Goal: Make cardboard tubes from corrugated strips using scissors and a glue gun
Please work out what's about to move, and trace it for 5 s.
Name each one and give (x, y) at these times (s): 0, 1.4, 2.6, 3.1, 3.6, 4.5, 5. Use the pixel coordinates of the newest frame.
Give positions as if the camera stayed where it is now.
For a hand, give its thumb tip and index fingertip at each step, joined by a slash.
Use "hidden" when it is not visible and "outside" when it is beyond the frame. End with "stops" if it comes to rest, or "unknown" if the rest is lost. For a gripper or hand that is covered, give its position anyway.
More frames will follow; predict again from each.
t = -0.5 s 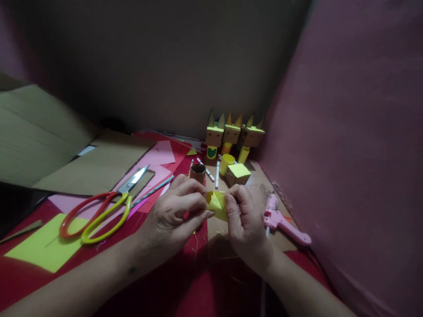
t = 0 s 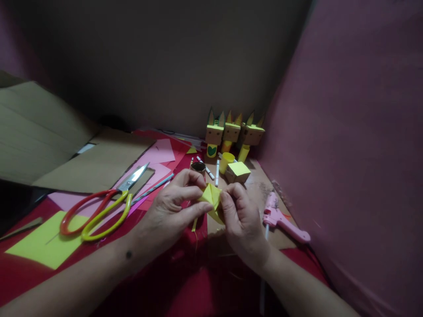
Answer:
yellow paper strip: (213, 199) (213, 197) (202, 193) (206, 197) (204, 193) (218, 189) (216, 188)
left hand: (211, 202)/(206, 217) (205, 196)/(205, 217) (198, 199)/(203, 221) (196, 199)/(202, 212) (194, 196)/(195, 212) (204, 206)/(204, 213) (196, 195)/(207, 190)
right hand: (224, 196)/(222, 207) (221, 201)/(216, 206) (210, 205)/(209, 216) (219, 205)/(217, 215) (219, 203)/(216, 199) (241, 176)/(240, 179) (250, 170)/(248, 175)

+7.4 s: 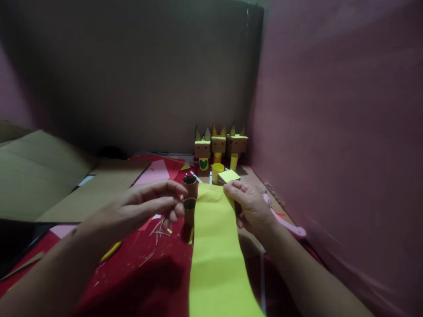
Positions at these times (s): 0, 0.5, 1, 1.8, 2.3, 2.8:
yellow paper strip: (218, 255) (205, 247) (220, 247) (222, 257) (228, 251) (224, 256)
red and yellow handled scissors: (109, 251) (109, 251) (109, 251) (95, 241) hidden hidden
left hand: (175, 208)/(188, 205) (191, 201)/(188, 205) (154, 185)/(160, 185) (105, 249)/(103, 232) unknown
right hand: (223, 186)/(225, 197) (203, 240)/(194, 201) (208, 223)/(200, 207) (207, 220)/(199, 217) (211, 213)/(203, 209) (208, 219)/(199, 217)

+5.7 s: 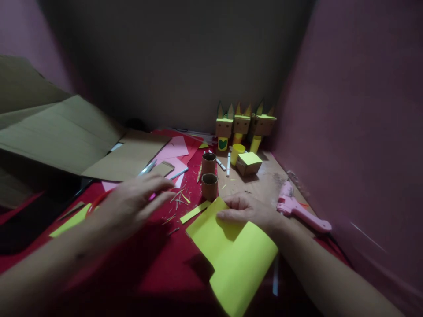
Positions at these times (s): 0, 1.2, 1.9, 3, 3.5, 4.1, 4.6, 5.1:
yellow paper strip: (231, 254) (195, 182) (229, 230) (215, 206) (203, 208) (213, 213) (159, 212) (111, 176)
brown cardboard tube: (210, 187) (210, 187) (210, 187) (210, 187) (210, 187) (210, 187) (194, 183) (180, 180)
right hand: (215, 221)/(215, 225) (218, 216)/(212, 220) (264, 178)/(234, 186) (232, 198)/(222, 180) (221, 223)/(199, 222) (231, 208)/(215, 201) (233, 191)/(225, 175) (185, 198)/(185, 172)

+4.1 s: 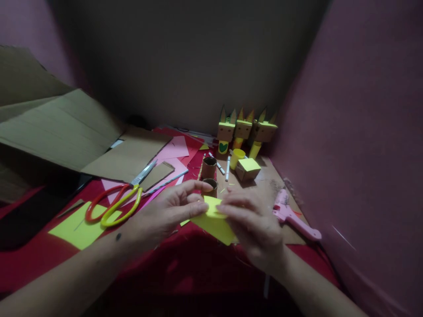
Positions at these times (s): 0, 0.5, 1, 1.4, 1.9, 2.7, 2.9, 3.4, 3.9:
yellow paper strip: (214, 220) (166, 220) (117, 180) (147, 176) (193, 196) (211, 205) (215, 204) (215, 184) (208, 208)
brown cardboard tube: (210, 188) (194, 185) (184, 183) (215, 161) (199, 180) (206, 192) (208, 193) (213, 194) (210, 198)
left hand: (210, 202)/(213, 188) (156, 174)/(167, 171) (78, 135)/(104, 138) (132, 147)/(132, 139) (196, 179)/(192, 158) (203, 197)/(205, 172) (203, 199)/(207, 177) (196, 213)/(210, 178) (206, 208)/(215, 183)
right hand: (232, 217)/(217, 210) (232, 197)/(226, 181) (185, 201)/(186, 174) (212, 173)/(215, 153) (212, 192)/(198, 171) (213, 189)/(204, 178) (214, 189)/(206, 177) (218, 192)/(209, 182) (216, 191)/(205, 190)

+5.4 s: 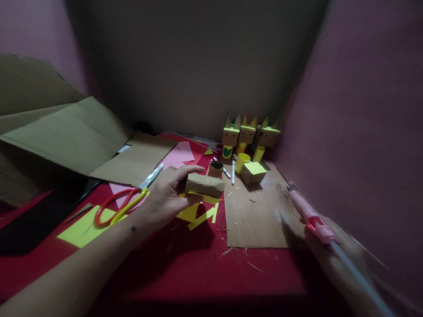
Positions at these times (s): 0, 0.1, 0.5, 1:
yellow paper strip: (196, 204) (195, 205) (202, 213) (202, 206)
brown cardboard tube: (206, 186) (205, 186) (214, 204) (227, 188)
pink glue gun: (313, 218) (317, 223) (271, 193) (270, 185)
left hand: (201, 196)/(204, 172) (202, 197)/(204, 172) (200, 206)/(217, 189) (204, 212)/(207, 168)
right hand: (304, 225)/(300, 209) (299, 223)/(290, 205) (247, 202)/(249, 192) (241, 193)/(248, 188)

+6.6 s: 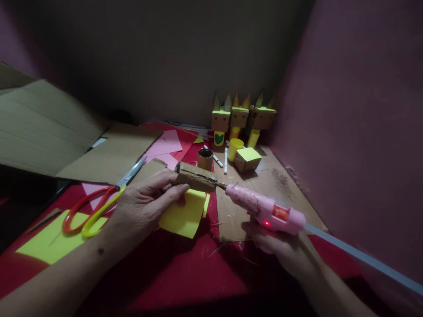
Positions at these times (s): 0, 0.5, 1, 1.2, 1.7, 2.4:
yellow paper strip: (184, 213) (183, 212) (177, 216) (178, 221) (184, 228) (188, 196)
brown cardboard tube: (196, 178) (192, 174) (187, 171) (190, 174) (205, 185) (207, 167)
left hand: (187, 187)/(183, 201) (183, 182)/(179, 199) (177, 178)/(178, 193) (179, 183)/(182, 192) (186, 188)/(190, 192) (186, 183)/(182, 185)

